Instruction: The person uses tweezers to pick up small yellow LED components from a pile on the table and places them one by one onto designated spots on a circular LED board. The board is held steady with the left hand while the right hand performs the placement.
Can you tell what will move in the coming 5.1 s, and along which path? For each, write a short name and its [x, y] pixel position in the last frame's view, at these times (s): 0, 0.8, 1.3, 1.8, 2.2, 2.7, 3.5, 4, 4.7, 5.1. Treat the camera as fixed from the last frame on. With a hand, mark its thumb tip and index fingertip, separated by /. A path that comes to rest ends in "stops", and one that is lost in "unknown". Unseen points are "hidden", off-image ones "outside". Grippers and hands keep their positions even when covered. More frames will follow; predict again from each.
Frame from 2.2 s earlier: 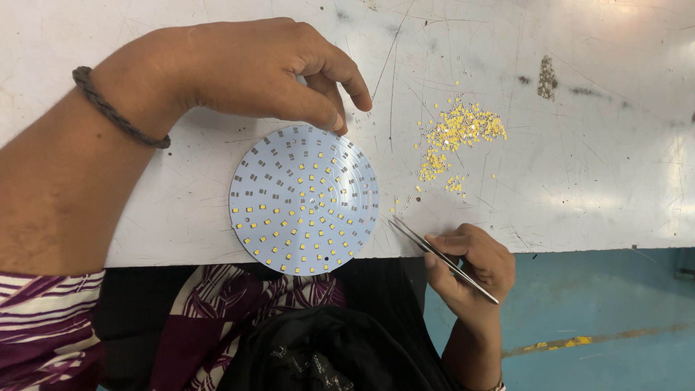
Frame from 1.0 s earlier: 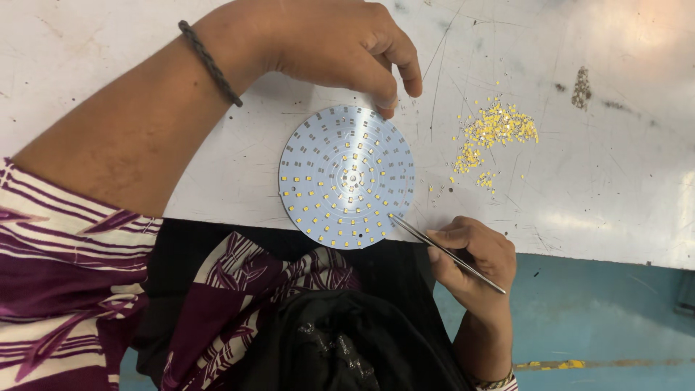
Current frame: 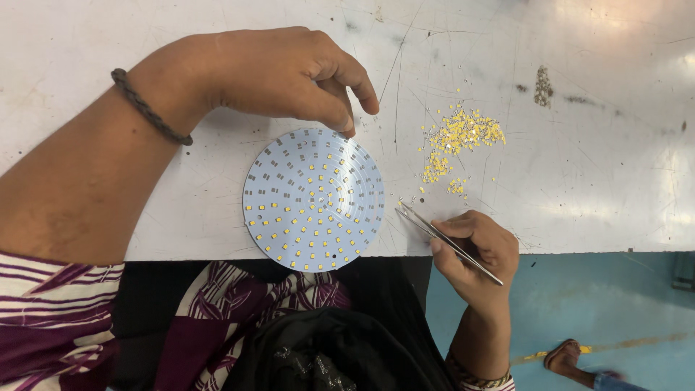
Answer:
metal tweezers: [452, 244] [452, 244] [427, 279] [429, 277] [468, 239] [467, 246] [452, 259] [467, 239] [444, 248] [447, 242]
small yellow LED chip: [400, 204] [398, 204] [369, 241] hidden hidden hidden hidden hidden hidden hidden
small yellow LED chip: hidden hidden hidden hidden hidden hidden hidden [417, 196] [379, 223] [380, 222]
right hand: [434, 238]/[441, 230] [433, 236]/[442, 232] [406, 270]/[417, 265] [415, 262]/[425, 257] [455, 230]/[458, 224] [446, 236]/[454, 231] [431, 246]/[437, 240] [451, 229]/[457, 223] [426, 244]/[432, 236] [426, 243]/[430, 233]

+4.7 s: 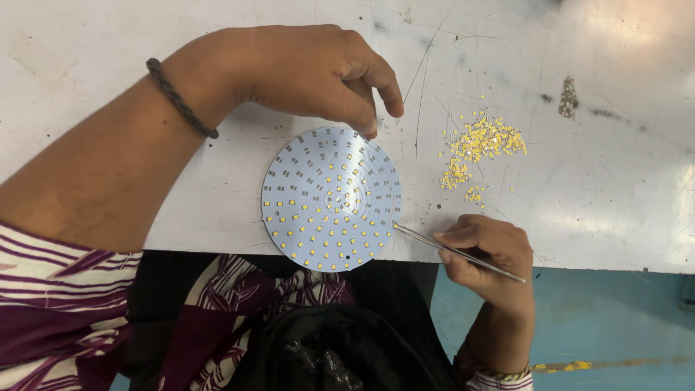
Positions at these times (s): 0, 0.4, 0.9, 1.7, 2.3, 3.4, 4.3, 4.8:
metal tweezers: [459, 253] [462, 247] [438, 283] [459, 272] [483, 247] [468, 243] [452, 244] [476, 238]
small yellow LED chip: hidden hidden hidden hidden hidden [423, 192] [387, 219] hidden
right hand: [441, 248]/[447, 240] [442, 246]/[446, 236] [423, 270]/[433, 265] [441, 255]/[447, 248] [470, 233]/[474, 228] [453, 230]/[459, 223] [429, 243]/[437, 233] [456, 230]/[460, 222]

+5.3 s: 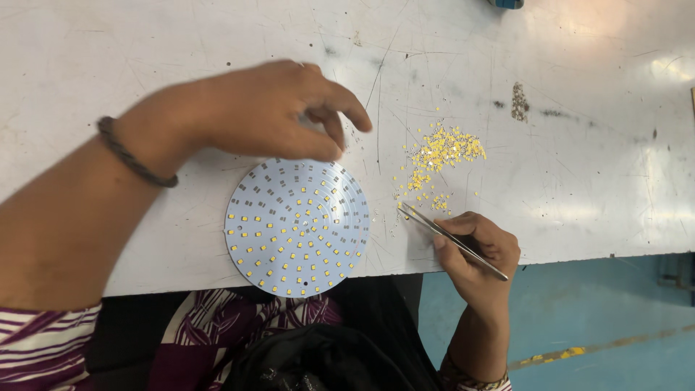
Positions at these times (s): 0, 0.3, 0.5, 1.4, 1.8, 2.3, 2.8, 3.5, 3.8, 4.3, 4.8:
metal tweezers: [454, 241] [450, 245] [448, 243] [345, 252] [413, 243] [444, 235] [443, 234] [356, 237] [351, 242] [355, 241] [447, 234]
small yellow LED chip: [400, 205] [397, 207] [395, 206] [295, 205] hidden hidden hidden hidden hidden hidden hidden
left hand: [333, 160]/[365, 127] [324, 155]/[352, 125] [329, 159]/[356, 131] [327, 155]/[352, 138] [326, 158]/[355, 136] [325, 161]/[354, 135] [328, 163]/[353, 137] [328, 153]/[354, 137] [329, 151]/[352, 135] [330, 149]/[355, 134] [320, 160]/[347, 137]
right hand: [438, 233]/[441, 225] [432, 237]/[438, 229] [433, 236]/[436, 228] [323, 238]/[335, 234] [397, 224]/[399, 219] [433, 223]/[436, 216] [429, 223]/[434, 215] [333, 235]/[341, 225] [327, 240]/[334, 227] [337, 241]/[344, 228] [436, 221]/[437, 215]

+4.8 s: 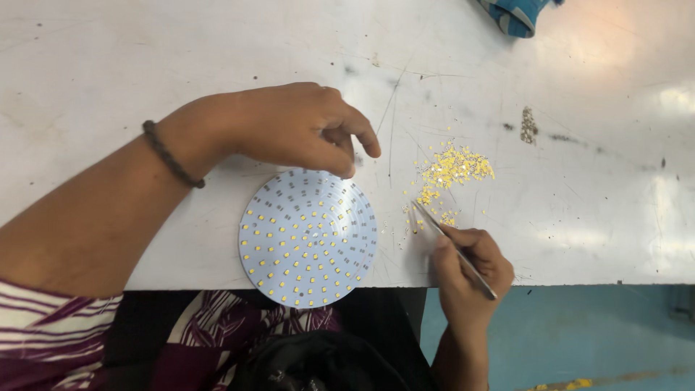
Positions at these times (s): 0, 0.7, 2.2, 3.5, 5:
metal tweezers: [456, 251] [442, 246] [411, 264] [459, 266] [384, 297]
left hand: [338, 174]/[363, 153] [342, 179]/[371, 156] [340, 166]/[367, 144] [349, 174]/[374, 149] [341, 165]/[368, 137]
right hand: [445, 238]/[446, 232] [427, 233]/[435, 227] [391, 263]/[396, 252] [439, 255]/[443, 249] [368, 283]/[382, 281]

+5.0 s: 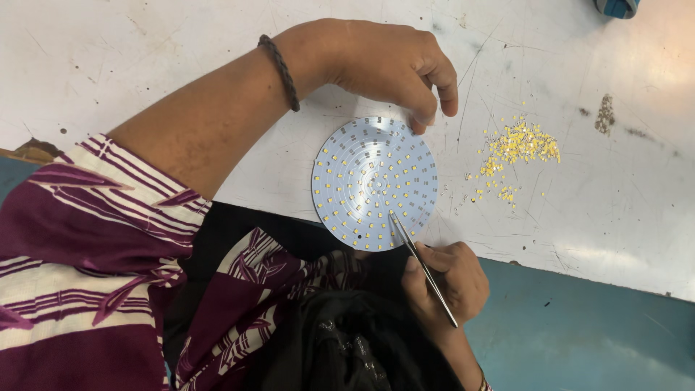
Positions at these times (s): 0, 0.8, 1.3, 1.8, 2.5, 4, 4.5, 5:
metal tweezers: [424, 269] [450, 262] [527, 247] [532, 233] [518, 259] [507, 257] [513, 263] [513, 267]
circular LED board: [375, 184] [375, 184] [375, 184] [386, 175] [391, 181] stops
small yellow LED chip: hidden hidden hidden hidden hidden [467, 207] [479, 214] [475, 219]
left hand: [412, 129]/[438, 108] [421, 117]/[447, 104] unknown
right hand: [410, 253]/[424, 254] [442, 248]/[448, 244] [520, 240]/[519, 232] [554, 241]/[535, 222] [507, 245]/[512, 237] [489, 239]/[496, 240] [501, 247]/[507, 247] [497, 250]/[504, 249]

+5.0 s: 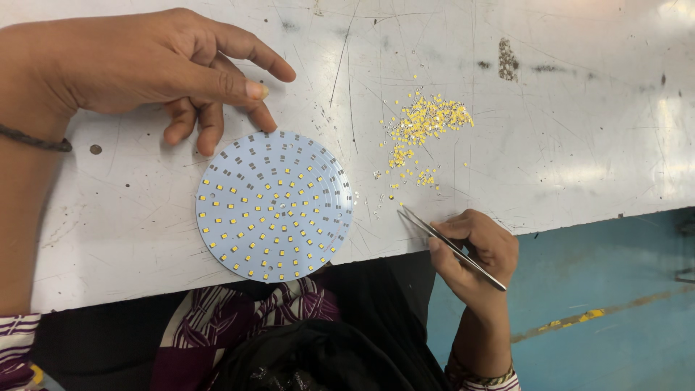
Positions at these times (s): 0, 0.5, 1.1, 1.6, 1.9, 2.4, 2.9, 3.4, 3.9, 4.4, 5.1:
metal tweezers: [453, 248] [440, 254] [398, 268] [420, 266] [453, 228] [452, 226] [455, 224] [529, 188] [459, 245] [464, 252] [461, 254]
small yellow LED chip: [401, 207] [383, 213] [340, 231] hidden hidden hidden hidden hidden hidden hidden hidden
left hand: [252, 90]/[275, 70] [257, 96]/[281, 70] [254, 96]/[276, 65] [247, 97]/[280, 66] [257, 94]/[285, 67] [258, 98]/[283, 70] [265, 101]/[284, 72] [277, 80]/[289, 58] [263, 98]/[281, 77] [261, 99]/[279, 77] [254, 100]/[280, 75]
right hand: [432, 234]/[440, 230] [415, 240]/[425, 238] [372, 257]/[386, 249] [396, 243]/[408, 241] [434, 215]/[440, 209] [431, 213]/[437, 206] [442, 213]/[444, 207] [546, 197]/[529, 205] [438, 231]/[447, 229] [440, 238]/[453, 235] [439, 240]/[450, 236]

